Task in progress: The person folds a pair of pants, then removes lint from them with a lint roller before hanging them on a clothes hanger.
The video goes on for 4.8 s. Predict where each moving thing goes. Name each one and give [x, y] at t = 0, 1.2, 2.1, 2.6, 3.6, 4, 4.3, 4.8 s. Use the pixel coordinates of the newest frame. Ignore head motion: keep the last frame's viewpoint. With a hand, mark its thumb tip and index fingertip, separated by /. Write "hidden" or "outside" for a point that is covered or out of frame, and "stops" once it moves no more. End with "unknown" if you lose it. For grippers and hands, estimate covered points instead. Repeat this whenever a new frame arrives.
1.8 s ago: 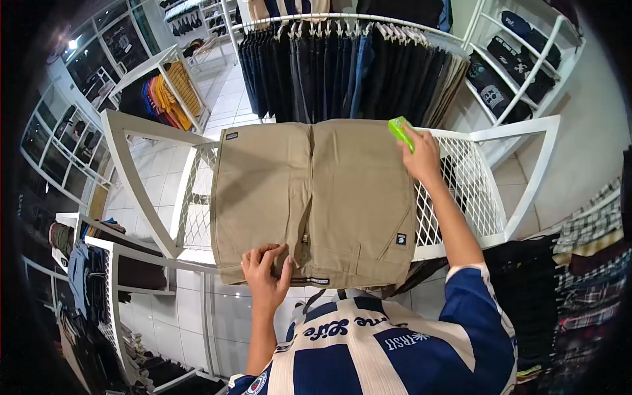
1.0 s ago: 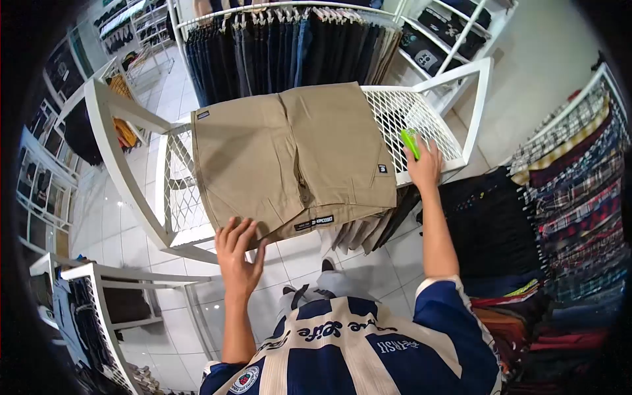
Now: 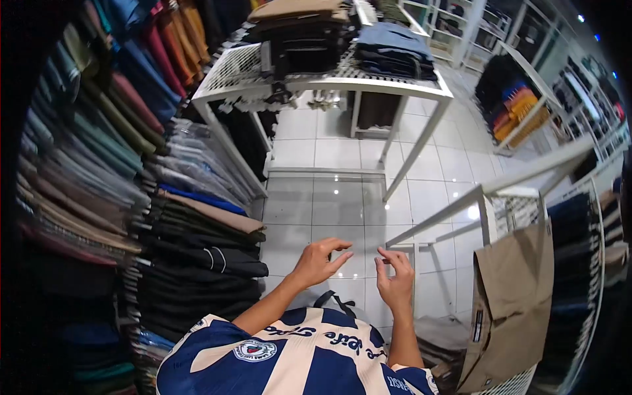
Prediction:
white clip hanger with red label: hidden hidden hidden [351, 148] [418, 317] [429, 348] [438, 335] [451, 333]
left hand: [350, 257]/[349, 248] [340, 120]/[338, 103] [341, 131]/[340, 122] [345, 154]/[343, 150] [406, 309]/[434, 317] [419, 341]/[440, 345] [444, 284]/[443, 278] [464, 284]/[455, 292]
right hand: [380, 261]/[381, 250] [345, 106]/[341, 103] [358, 106]/[356, 105] [341, 169]/[343, 164] [448, 357]/[450, 349] [434, 387]/[437, 381] [442, 381]/[442, 376] [446, 377]/[445, 373]

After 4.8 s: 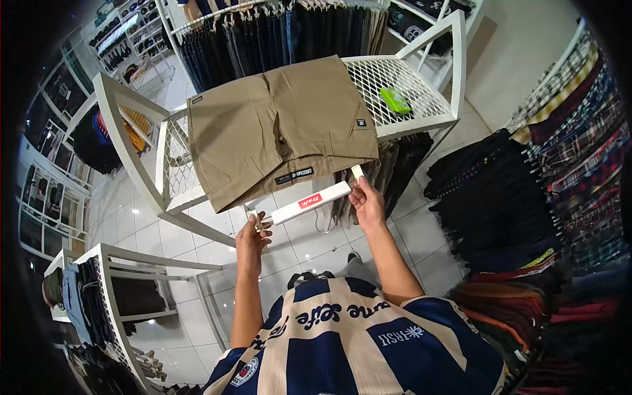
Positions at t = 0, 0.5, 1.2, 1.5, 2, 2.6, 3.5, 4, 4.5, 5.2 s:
white clip hanger with red label: [309, 201] [310, 197] [307, 193] [307, 194] [310, 186] [310, 189] [313, 193] [315, 192] [308, 193] [309, 192]
left hand: [251, 215]/[265, 214] [296, 189]/[291, 182] [332, 153]/[335, 147] [332, 152]/[337, 145] [332, 156]/[339, 151] [338, 156]/[349, 150] [339, 163]/[352, 153] [247, 215]/[248, 215] [254, 212]/[256, 212] [253, 212]/[255, 211]
right hand: [363, 179]/[359, 180] [366, 175]/[363, 178] [364, 175]/[362, 178] [364, 174]/[362, 178] [366, 167]/[366, 170] [366, 168]/[365, 173] [368, 166]/[365, 169] [370, 166]/[368, 168] [379, 173]/[381, 171] [258, 216]/[256, 219]

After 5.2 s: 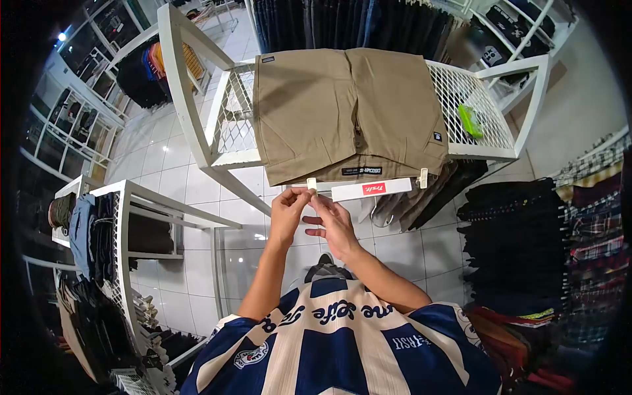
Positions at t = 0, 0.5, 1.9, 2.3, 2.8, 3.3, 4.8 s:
khaki shorts: [353, 112] [353, 112] [344, 115] [345, 115] [348, 113] [354, 109] [296, 308]
white clip hanger with red label: [371, 189] [373, 190] [375, 190] [374, 188] [373, 187] [370, 175] [284, 277]
left hand: [309, 192]/[310, 191] [309, 193]/[313, 194] [299, 180]/[301, 180] [299, 181]/[303, 181] [290, 171]/[299, 178] [278, 162]/[281, 165] [236, 373]/[227, 369]
right hand: [315, 199]/[308, 199] [316, 199]/[313, 197] [313, 197]/[311, 195] [316, 195]/[312, 195] [426, 197]/[426, 193] [450, 161]/[450, 152] [346, 214]/[337, 215]

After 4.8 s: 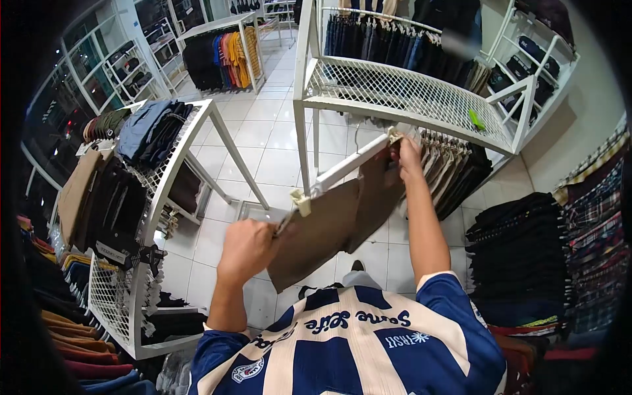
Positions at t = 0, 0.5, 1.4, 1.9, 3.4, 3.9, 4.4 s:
khaki shorts: [341, 217] [337, 250] [377, 173] [387, 167] [410, 159] stops
white clip hanger with red label: [351, 163] [348, 204] [383, 172] [399, 146] [417, 140] stops
left hand: [286, 227]/[271, 234] [352, 243]/[355, 232] [388, 177]/[385, 178] [397, 148]/[395, 144] [414, 133]/[414, 131] [414, 175]/[414, 158] [425, 176]/[410, 159]
right hand: [398, 132]/[391, 134] [351, 209]/[345, 213] [384, 196]/[386, 185] [402, 168]/[405, 160] [418, 158]/[421, 155] [427, 167]/[430, 168] [439, 172]/[449, 171]

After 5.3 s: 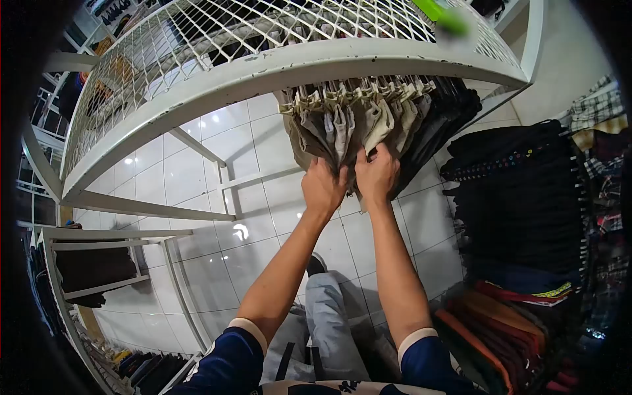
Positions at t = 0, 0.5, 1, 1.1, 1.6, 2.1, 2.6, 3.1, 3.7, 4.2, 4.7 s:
khaki shorts: [301, 138] [303, 147] [274, 154] [274, 154] [274, 154] [274, 154] hidden hidden hidden hidden hidden
left hand: [344, 170]/[326, 164] [343, 202]/[329, 166] [285, 339]/[283, 316] [260, 351]/[255, 329] [138, 379]/[126, 362] unknown
right hand: [361, 150]/[369, 153] [357, 178]/[362, 171] [287, 321]/[290, 307] [250, 332]/[253, 319] [126, 378]/[121, 370] [86, 360]/[84, 354] unknown

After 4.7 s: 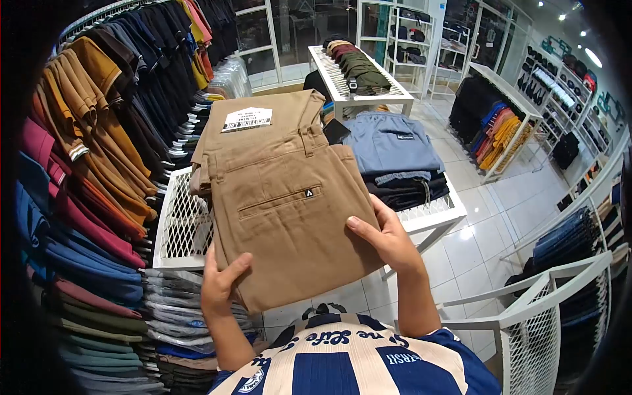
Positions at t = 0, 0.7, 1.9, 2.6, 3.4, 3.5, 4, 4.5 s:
green lint brush: hidden hidden hidden hidden outside outside [553, 384] [542, 361]
folded tan pants: [294, 222] [355, 301] outside outside outside stops
left hand: [248, 257]/[229, 231] [328, 332]/[313, 305] outside outside outside/[528, 387] stops
right hand: [349, 223]/[345, 195] [398, 306]/[398, 283] outside unknown

